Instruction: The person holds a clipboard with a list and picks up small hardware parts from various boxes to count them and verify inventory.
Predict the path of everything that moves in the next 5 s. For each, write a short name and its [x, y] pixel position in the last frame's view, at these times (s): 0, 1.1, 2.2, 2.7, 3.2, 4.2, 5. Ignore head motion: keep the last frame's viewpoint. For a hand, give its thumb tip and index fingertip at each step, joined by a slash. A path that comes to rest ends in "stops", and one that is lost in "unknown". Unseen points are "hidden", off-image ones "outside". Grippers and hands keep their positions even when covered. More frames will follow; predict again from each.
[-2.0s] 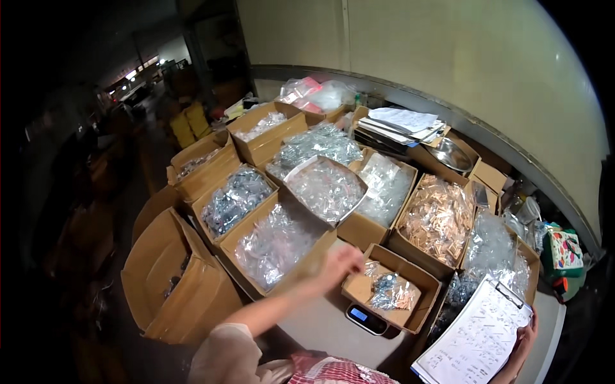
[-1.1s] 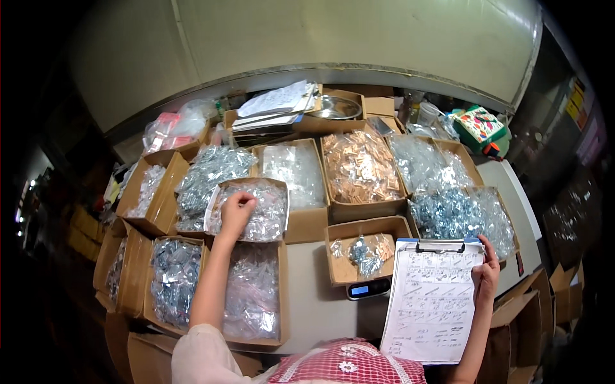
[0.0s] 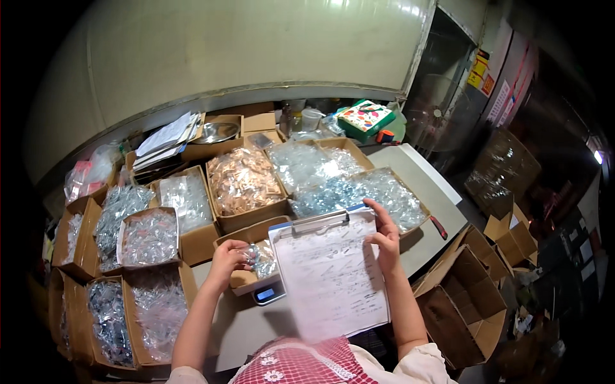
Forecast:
blue clipboard with paper list: [332, 274] [344, 274] [351, 279] [350, 278] [350, 276] [346, 275] [320, 265]
flat clear bag of small parts: hidden hidden [193, 209] [207, 207] [250, 230] hidden hidden
left hand: [244, 255]/[245, 245] [314, 268]/[317, 258] [195, 214]/[196, 213] [195, 200]/[194, 202] [236, 219]/[238, 218] [330, 265]/[329, 250] [298, 263]/[295, 250]
right hand: [370, 241]/[366, 203] [379, 247]/[381, 206] [384, 258]/[393, 220] [382, 254]/[393, 215] [385, 253]/[392, 215] [380, 256]/[389, 214] [341, 235]/[344, 198]

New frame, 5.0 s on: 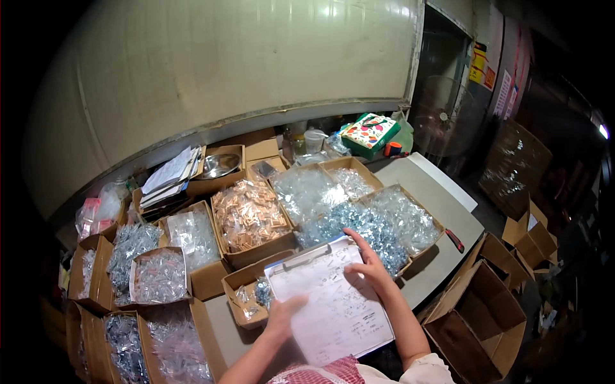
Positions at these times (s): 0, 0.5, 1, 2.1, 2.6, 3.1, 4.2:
blue clipboard with paper list: [329, 300] [284, 288] [261, 302] [279, 314] [300, 310] [307, 313] [328, 319]
left hand: [306, 299]/[304, 285] [257, 282]/[253, 270] [237, 295]/[238, 283] [255, 307]/[253, 290] [275, 291]/[255, 268] [297, 297]/[265, 275] [322, 306]/[294, 281]
right hand: [349, 270]/[351, 230] [347, 193]/[348, 186] [346, 190]/[347, 189] [301, 292]/[309, 268] [315, 300]/[341, 277] [334, 303]/[350, 284] [349, 322]/[370, 295]

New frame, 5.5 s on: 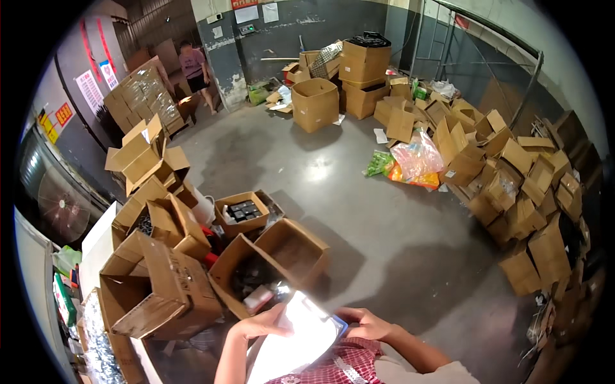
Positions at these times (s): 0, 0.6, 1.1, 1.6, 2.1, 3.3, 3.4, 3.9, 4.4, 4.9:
blue clipboard with paper list: [296, 338] [355, 228] [354, 195] [356, 237] [359, 332] [326, 301] [325, 309] [340, 380] [330, 367] [368, 351]
taped cardboard box of dark bagged parts: [248, 276] [248, 276] [248, 276] [248, 276] [248, 276] [262, 286] [263, 288] [273, 341] [279, 362] [282, 367]
cardboard box of copper-colored parts: [293, 252] [293, 252] [293, 252] [293, 252] [293, 252] [293, 252] [293, 252] [293, 252] [293, 252] [276, 277]
left hand: [292, 335]/[292, 308] [353, 218]/[354, 212] [351, 187]/[337, 190] [355, 238]/[333, 251] [305, 350]/[317, 337] [295, 313]/[300, 315] [290, 319]/[297, 320] [309, 373]/[313, 369] outside [346, 369]/[348, 367]
right hand: [339, 335]/[327, 317] [370, 234]/[364, 225] [379, 198]/[368, 195] [364, 198]/[357, 198] [342, 275]/[336, 278] [269, 251]/[273, 250] [273, 252]/[274, 251] [273, 298]/[275, 297] [276, 336]/[280, 332] [273, 306]/[279, 295]

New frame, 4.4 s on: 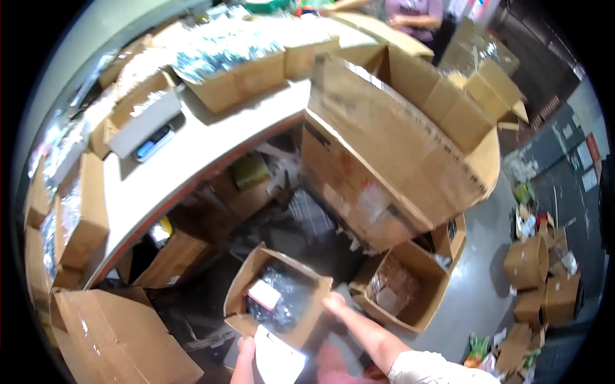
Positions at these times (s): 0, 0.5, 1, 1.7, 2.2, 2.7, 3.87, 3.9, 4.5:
blue clipboard with paper list: [279, 357] outside outside outside outside outside [481, 357] [481, 356] [507, 286]
cardboard box of copper-colored parts: [402, 286] [391, 285] [400, 319] outside hidden hidden hidden hidden hidden
left hand: [249, 334]/[248, 335] [278, 373]/[282, 376] outside outside unknown
right hand: [320, 299]/[324, 300] [353, 284]/[362, 285] [378, 347]/[380, 343] outside unknown

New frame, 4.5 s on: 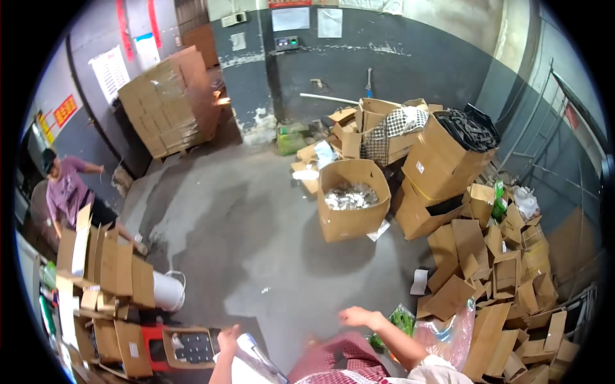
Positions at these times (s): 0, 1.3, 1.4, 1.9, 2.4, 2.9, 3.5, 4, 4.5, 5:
blue clipboard with paper list: [255, 363] [299, 238] [293, 243] [306, 301] [304, 343] outside outside outside outside outside
large cardboard box of silver bagged parts: [353, 200] [355, 209] [351, 210] [328, 231] [313, 265] [311, 308] [306, 369] outside outside outside
left hand: [238, 327]/[236, 336] [319, 211]/[317, 219] [315, 216]/[314, 224] [313, 265]/[314, 273] [297, 309]/[300, 314] [298, 363]/[306, 365] outside outside outside outside
right hand: [344, 320]/[342, 317] [323, 232]/[324, 235] [320, 234]/[321, 238] [324, 272]/[324, 274] [310, 313]/[310, 317] [326, 362]/[330, 359] outside outside [274, 379]/[275, 373] outside

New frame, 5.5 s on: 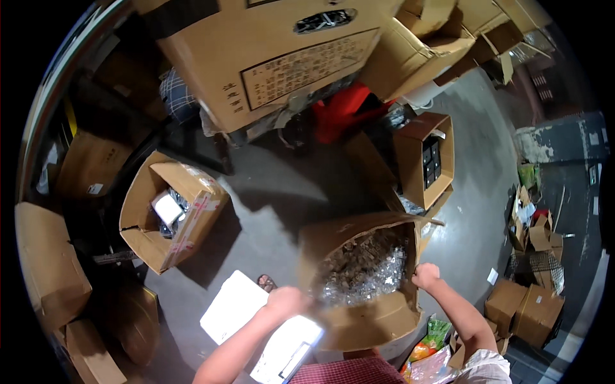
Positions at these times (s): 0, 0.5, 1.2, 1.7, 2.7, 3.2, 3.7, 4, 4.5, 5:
blue clipboard with paper list: [263, 328] [252, 323] [251, 316] [232, 297] [207, 251] [201, 307] [190, 279] [178, 298] [87, 294] [53, 293]
large cardboard box of silver bagged parts: [361, 279] [361, 281] [346, 226] [341, 220] [352, 223] stops
clear bag of silver metal brackets: hidden hidden hidden hidden [337, 251] [286, 375] outside [222, 323] [118, 246] hidden
left hand: [312, 300]/[297, 304] [300, 307]/[294, 311] [280, 285]/[268, 296] [268, 268]/[254, 274] [173, 158]/[168, 199] [142, 220]/[154, 241] [99, 221]/[136, 215] [119, 280]/[153, 276] [73, 285]/[78, 269] [49, 300]/[51, 291]
right hand: [413, 278]/[418, 278] [419, 280]/[424, 278] [404, 163]/[409, 166] [411, 199]/[412, 191] [361, 245]/[348, 229] [289, 343]/[271, 349] [255, 373]/outside [227, 311]/[194, 322] [120, 249]/[110, 250] unknown

